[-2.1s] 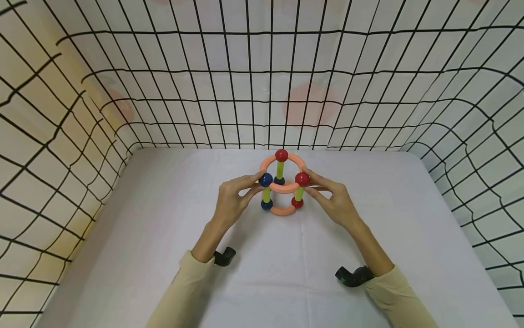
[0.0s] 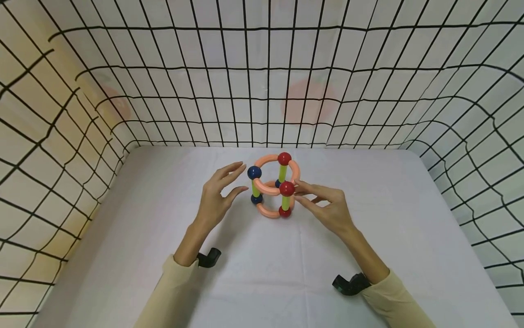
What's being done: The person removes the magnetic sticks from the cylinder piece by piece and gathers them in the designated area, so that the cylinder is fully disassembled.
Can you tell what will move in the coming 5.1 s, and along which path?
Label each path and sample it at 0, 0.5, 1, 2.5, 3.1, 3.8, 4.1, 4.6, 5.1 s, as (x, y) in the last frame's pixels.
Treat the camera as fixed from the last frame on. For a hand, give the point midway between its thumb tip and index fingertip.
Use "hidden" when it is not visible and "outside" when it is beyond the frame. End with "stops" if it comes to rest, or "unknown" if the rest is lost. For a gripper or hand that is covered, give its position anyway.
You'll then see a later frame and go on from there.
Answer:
left hand: (250, 178) (263, 212) (272, 212) (266, 210) (247, 186) (273, 191) stops
right hand: (300, 192) (297, 205) (293, 210) (288, 209) (306, 184) (283, 192) stops

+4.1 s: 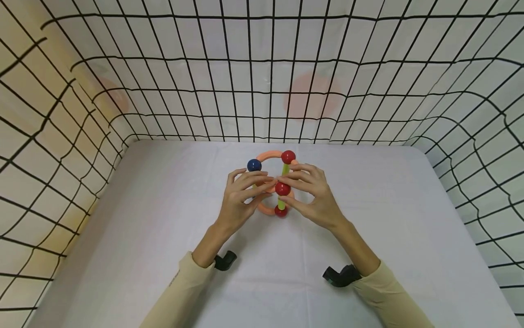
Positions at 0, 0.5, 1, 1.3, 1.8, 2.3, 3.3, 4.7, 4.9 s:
curved orange magnetic stick: (266, 188) (266, 189) (267, 189) (265, 189) (263, 190) (248, 183) stops
left hand: (276, 188) (276, 189) (276, 189) (273, 189) (272, 190) (264, 178) (255, 171) (255, 198) (255, 198)
right hand: (284, 190) (283, 190) (285, 191) (288, 189) (287, 188) (286, 188) (311, 168) (285, 210) (286, 209)

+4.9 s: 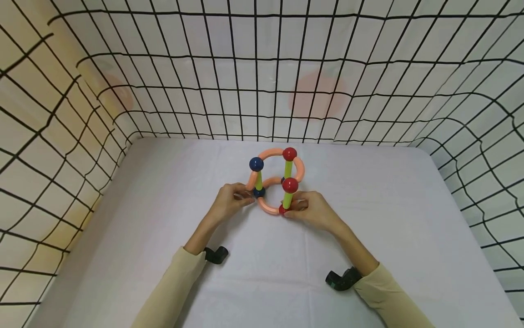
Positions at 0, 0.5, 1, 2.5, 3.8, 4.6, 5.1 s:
magnetic stick-and-ball cylinder: (277, 180) (279, 180) (281, 179) (286, 180) stops
curved orange magnetic stick: (251, 181) (258, 186) (262, 190) (279, 199) (281, 199) (280, 198) (286, 193)
curved orange magnetic stick: (270, 152) (268, 153) (266, 154) (266, 164) stops
left hand: (258, 197) (261, 196) (263, 198) (278, 200) (272, 182) (278, 184) (278, 184)
right hand: (289, 208) (296, 204) (300, 199) (306, 192) (300, 188) (284, 195) (289, 192)

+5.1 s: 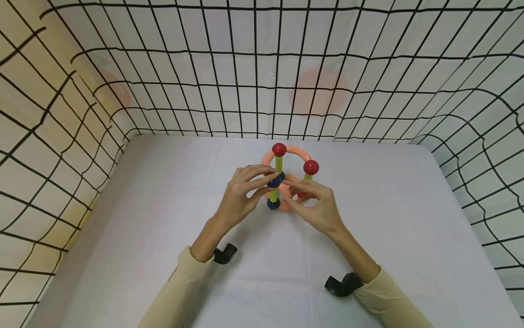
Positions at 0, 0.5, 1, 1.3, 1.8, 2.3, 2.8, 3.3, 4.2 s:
curved orange magnetic stick: (286, 191) (292, 184) (294, 184) (302, 183) (328, 180) (359, 169) (354, 182) (353, 183) (350, 183)
right hand: (289, 190) (296, 186) (299, 186) (310, 184) (333, 181) (365, 169) (358, 181) (360, 184) (359, 179)

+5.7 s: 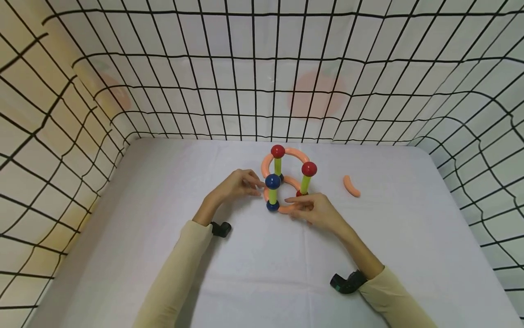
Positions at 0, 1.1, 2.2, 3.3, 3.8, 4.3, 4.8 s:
curved orange magnetic stick: (265, 164) (267, 165) (275, 185) (279, 191) stops
left hand: (266, 191) (271, 194) (279, 212) (272, 204) (273, 183) (293, 194) (294, 196)
right hand: (292, 207) (291, 209) (306, 207) (316, 187) (307, 191) (305, 196) (305, 196)

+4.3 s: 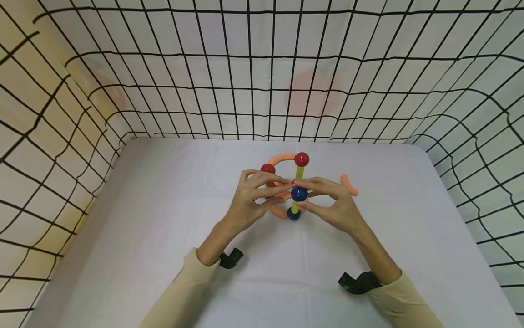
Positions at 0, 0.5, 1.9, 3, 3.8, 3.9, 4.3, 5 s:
curved orange magnetic stick: (278, 192) (278, 194) (261, 190) (270, 186) stops
left hand: (291, 193) (291, 196) (267, 168) (275, 168) (275, 167) (275, 167) (278, 172) (293, 198)

